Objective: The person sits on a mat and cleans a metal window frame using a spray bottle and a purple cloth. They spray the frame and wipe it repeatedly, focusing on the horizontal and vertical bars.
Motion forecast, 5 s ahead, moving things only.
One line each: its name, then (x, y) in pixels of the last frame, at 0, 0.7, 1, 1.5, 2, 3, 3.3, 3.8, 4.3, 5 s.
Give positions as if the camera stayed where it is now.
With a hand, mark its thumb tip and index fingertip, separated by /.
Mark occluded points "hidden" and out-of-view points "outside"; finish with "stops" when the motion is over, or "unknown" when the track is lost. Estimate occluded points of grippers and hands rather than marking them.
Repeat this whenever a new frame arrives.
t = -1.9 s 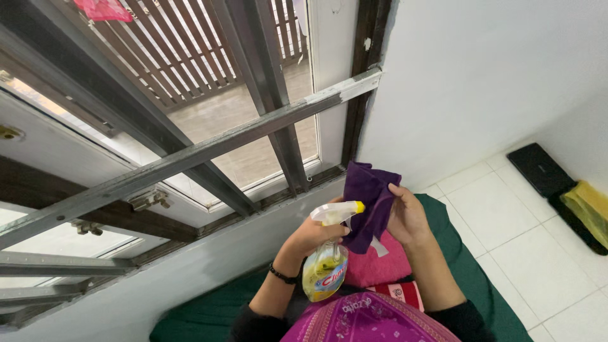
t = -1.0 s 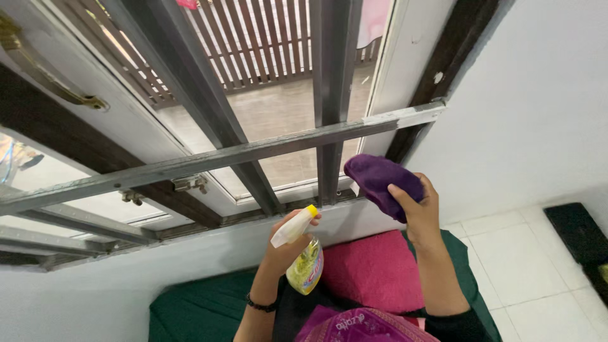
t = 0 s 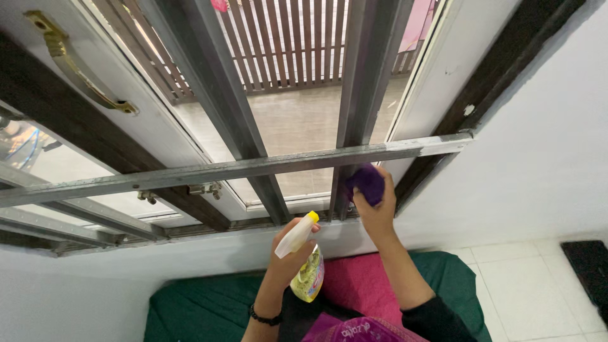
yellow spray bottle: (304, 259) (310, 257) (311, 253) (311, 250) (311, 238) (301, 243) (296, 251) (272, 263) (233, 264) (192, 260)
purple cloth: (366, 185) (356, 205) (363, 177) (352, 209) (453, 183) (383, 170) (432, 162) (391, 166) (279, 184) (276, 183)
left hand: (314, 243)/(316, 228) (320, 239)/(321, 225) (319, 239)/(320, 220) (321, 237)/(323, 221) (326, 228)/(335, 212) (313, 228)/(318, 209) (306, 232)/(309, 213) (275, 245)/(273, 227) (243, 247)/(243, 230) (206, 249)/(210, 233)
right hand: (355, 188)/(370, 168) (347, 205)/(361, 193) (352, 178)/(375, 164) (344, 210)/(359, 200) (439, 184)/(472, 183) (365, 180)/(371, 170) (407, 164)/(423, 157) (367, 167)/(377, 161) (264, 204)/(264, 187) (261, 185)/(262, 178)

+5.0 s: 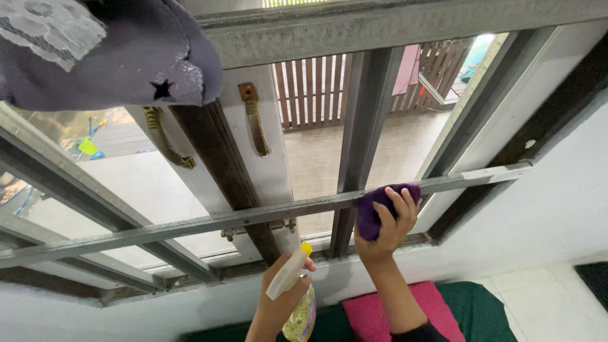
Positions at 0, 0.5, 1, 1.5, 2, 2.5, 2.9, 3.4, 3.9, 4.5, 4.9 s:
yellow spray bottle: (296, 293) (320, 287) (374, 290) (402, 290) (406, 290) (396, 264) (391, 267) (399, 266) (394, 262) (398, 266) (393, 268)
purple cloth: (384, 208) (461, 194) (514, 182) (509, 179) (466, 190) (476, 185) (515, 177) (495, 180) (483, 188) (471, 197) (473, 196)
left hand: (308, 279)/(309, 264) (336, 276)/(340, 262) (390, 281)/(393, 268) (415, 280)/(416, 261) (416, 273)/(415, 258) (407, 246)/(405, 230) (398, 247)/(393, 230) (405, 243)/(401, 236) (400, 243)/(396, 232) (402, 250)/(398, 237) (396, 250)/(393, 238)
right hand: (363, 212)/(375, 204) (436, 194)/(454, 187) (494, 188)/(518, 172) (489, 188)/(512, 170) (443, 200)/(462, 183) (451, 197)/(470, 179) (489, 186)/(512, 167) (472, 186)/(494, 172) (459, 192)/(484, 182) (461, 199)/(492, 188) (466, 195)/(496, 186)

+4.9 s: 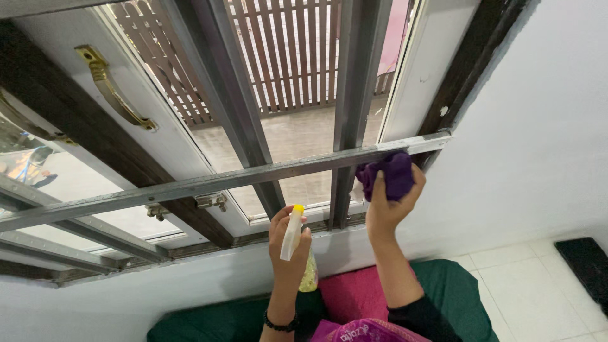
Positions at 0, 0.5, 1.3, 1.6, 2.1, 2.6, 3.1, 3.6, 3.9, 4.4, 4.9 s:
yellow spray bottle: (300, 249) (299, 248) (303, 251) (306, 253) (304, 257) (299, 264) (289, 267) (291, 265) (294, 262) (300, 258) (300, 257)
purple cloth: (386, 176) (422, 155) (388, 160) (403, 158) (364, 172) (387, 173) (391, 173) (334, 165) (383, 158) (353, 164) (414, 157)
left hand: (306, 231)/(303, 220) (304, 230)/(300, 219) (310, 233)/(306, 221) (312, 235)/(308, 224) (311, 239)/(307, 228) (304, 245)/(301, 233) (294, 247)/(290, 235) (296, 244)/(287, 225) (297, 242)/(287, 222) (304, 239)/(297, 220) (305, 239)/(296, 219)
right hand: (380, 174)/(407, 165) (406, 161)/(424, 142) (367, 170)/(372, 150) (382, 166)/(389, 147) (346, 185)/(350, 165) (380, 176)/(401, 160) (378, 179)/(395, 162) (316, 181)/(311, 160) (362, 163)/(368, 145) (335, 181)/(334, 157) (394, 161)/(401, 145)

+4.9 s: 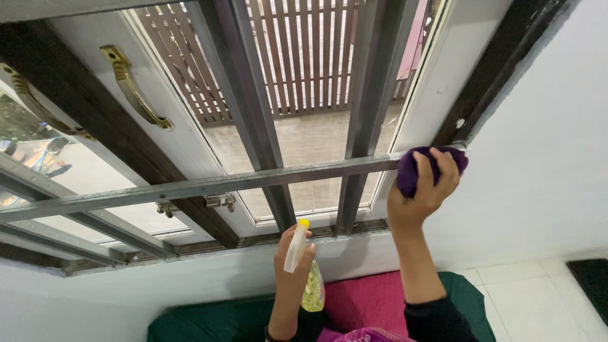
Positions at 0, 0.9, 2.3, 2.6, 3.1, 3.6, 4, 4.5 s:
yellow spray bottle: (306, 265) (307, 269) (294, 269) (294, 268) (295, 272) (298, 268) (306, 266) (309, 266)
purple cloth: (427, 169) (376, 178) (372, 180) (355, 183) (393, 184) (419, 181) (365, 194) (354, 190)
left hand: (312, 247)/(304, 226) (315, 248)/(312, 235) (301, 245)/(301, 236) (302, 246)/(302, 236) (303, 249)/(302, 239) (305, 246)/(304, 236) (314, 243)/(314, 235) (317, 242)/(316, 234)
right hand: (406, 172)/(414, 156) (360, 190)/(361, 173) (355, 195)/(354, 175) (336, 194)/(338, 174) (372, 188)/(379, 174) (400, 187)/(406, 169) (348, 209)/(353, 196) (336, 209)/(344, 193)

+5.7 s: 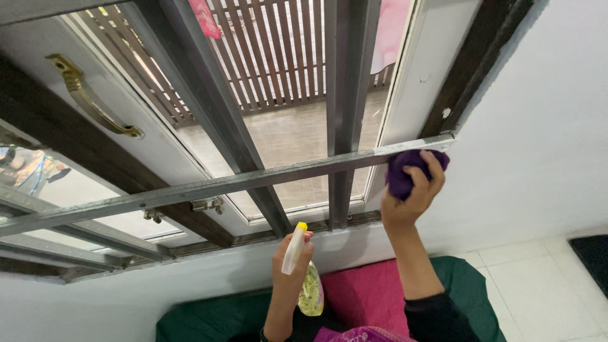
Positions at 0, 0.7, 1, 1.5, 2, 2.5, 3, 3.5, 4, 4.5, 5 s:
yellow spray bottle: (304, 269) (310, 268) (306, 266) (287, 262) (277, 262) (260, 263) (232, 276) (207, 282) (193, 282) (192, 279) (195, 275)
purple cloth: (413, 172) (381, 164) (426, 152) (321, 181) (388, 166) (300, 186) (342, 189) (320, 189) (295, 202) (272, 203) (306, 197)
left hand: (311, 245)/(309, 236) (317, 244)/(316, 237) (310, 243)/(309, 234) (289, 242)/(287, 231) (282, 243)/(282, 234) (273, 247)/(278, 236) (246, 261)/(252, 251) (217, 265)/(223, 255) (205, 266)/(211, 253) (204, 263)/(213, 253) (209, 260)/(216, 249)
right hand: (399, 172)/(407, 168) (362, 168)/(370, 160) (407, 160)/(422, 145) (302, 192)/(306, 180) (373, 172)/(383, 160) (288, 191)/(291, 182) (339, 187)/(362, 180) (322, 183)/(343, 182) (295, 196)/(317, 199) (270, 198)/(292, 199) (305, 190)/(326, 193)

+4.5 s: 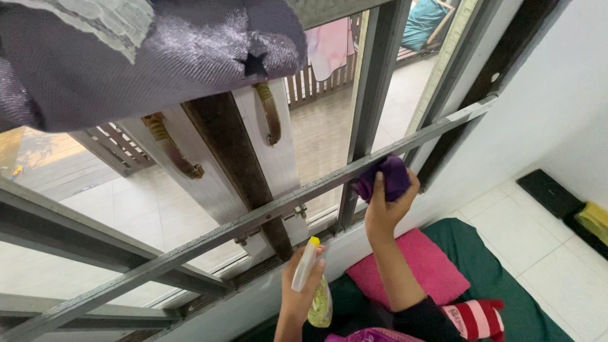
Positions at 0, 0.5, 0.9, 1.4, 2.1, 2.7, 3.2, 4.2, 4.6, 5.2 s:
yellow spray bottle: (313, 282) (318, 276) (316, 272) (324, 257) (336, 252) (334, 249) (332, 253) (342, 251) (341, 255) (354, 255)
purple cloth: (383, 180) (410, 167) (403, 177) (402, 152) (402, 157) (401, 159) (409, 156) (389, 168) (440, 145) (423, 157)
left hand: (321, 262)/(320, 251) (328, 256)/(326, 245) (326, 252)/(324, 241) (334, 238)/(332, 226) (343, 231)/(340, 221) (339, 228)/(335, 219) (337, 233)/(331, 223) (349, 229)/(344, 220) (345, 232)/(339, 223) (354, 232)/(347, 224)
right hand: (380, 176)/(402, 170) (408, 161)/(429, 157) (398, 176)/(414, 167) (381, 167)/(378, 146) (385, 171)/(388, 152) (384, 173)/(387, 155) (394, 168)/(399, 150) (375, 186)/(376, 167) (420, 152)/(435, 140) (405, 170)/(408, 157)

